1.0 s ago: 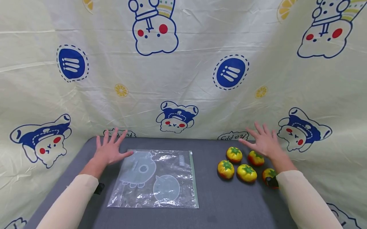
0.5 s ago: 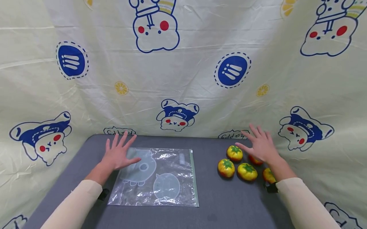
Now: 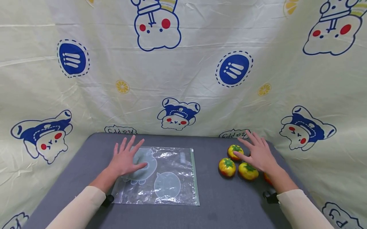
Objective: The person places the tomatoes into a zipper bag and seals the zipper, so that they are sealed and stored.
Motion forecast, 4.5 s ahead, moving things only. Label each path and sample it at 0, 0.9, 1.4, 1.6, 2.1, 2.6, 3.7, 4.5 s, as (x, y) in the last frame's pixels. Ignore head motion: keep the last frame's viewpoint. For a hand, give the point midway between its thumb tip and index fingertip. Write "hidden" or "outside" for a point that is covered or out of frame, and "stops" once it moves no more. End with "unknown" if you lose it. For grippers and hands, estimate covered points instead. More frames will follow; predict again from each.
left hand: (153, 151) (171, 165) (178, 171) (180, 173) (182, 175) stops
right hand: (242, 146) (233, 159) (223, 166) (219, 168) (209, 171) (204, 172) (199, 167) (199, 170)

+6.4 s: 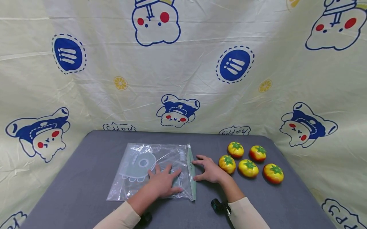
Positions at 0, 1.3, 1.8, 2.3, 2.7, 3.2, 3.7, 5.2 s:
left hand: (188, 177) (197, 175) (195, 170) (195, 170) (191, 174) stops

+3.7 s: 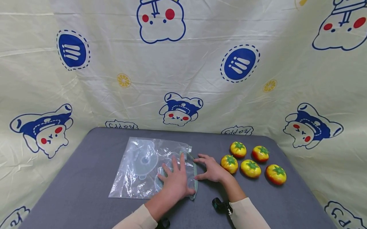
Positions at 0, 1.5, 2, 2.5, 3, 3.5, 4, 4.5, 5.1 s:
right hand: (200, 168) (199, 167) (200, 167) (208, 167) (220, 170) (237, 168) (254, 169) (272, 167) (285, 167)

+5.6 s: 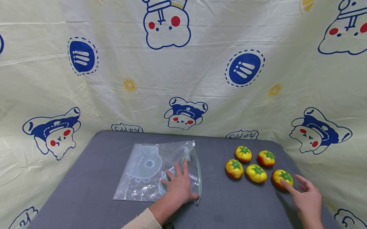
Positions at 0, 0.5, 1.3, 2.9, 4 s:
right hand: (295, 175) (293, 176) (291, 177) (292, 174) (285, 170)

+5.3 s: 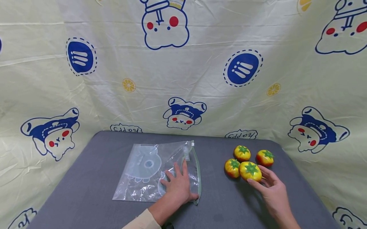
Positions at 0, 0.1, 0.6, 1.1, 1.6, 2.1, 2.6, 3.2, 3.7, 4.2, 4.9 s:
yellow-red tomato: (251, 172) (248, 172) (236, 172) (224, 171) (216, 171) (207, 169) (200, 167) (195, 163) (194, 162) (190, 161) (187, 160)
right hand: (257, 169) (255, 168) (244, 170) (233, 169) (225, 169) (216, 168) (209, 166) (204, 162) (203, 161) (200, 160) (198, 161)

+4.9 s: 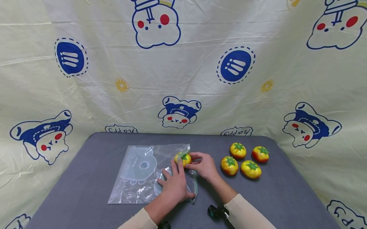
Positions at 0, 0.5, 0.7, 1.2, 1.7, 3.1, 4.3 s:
right hand: (194, 159) (192, 158) (192, 158) (192, 158) (192, 157) (204, 165) (232, 170)

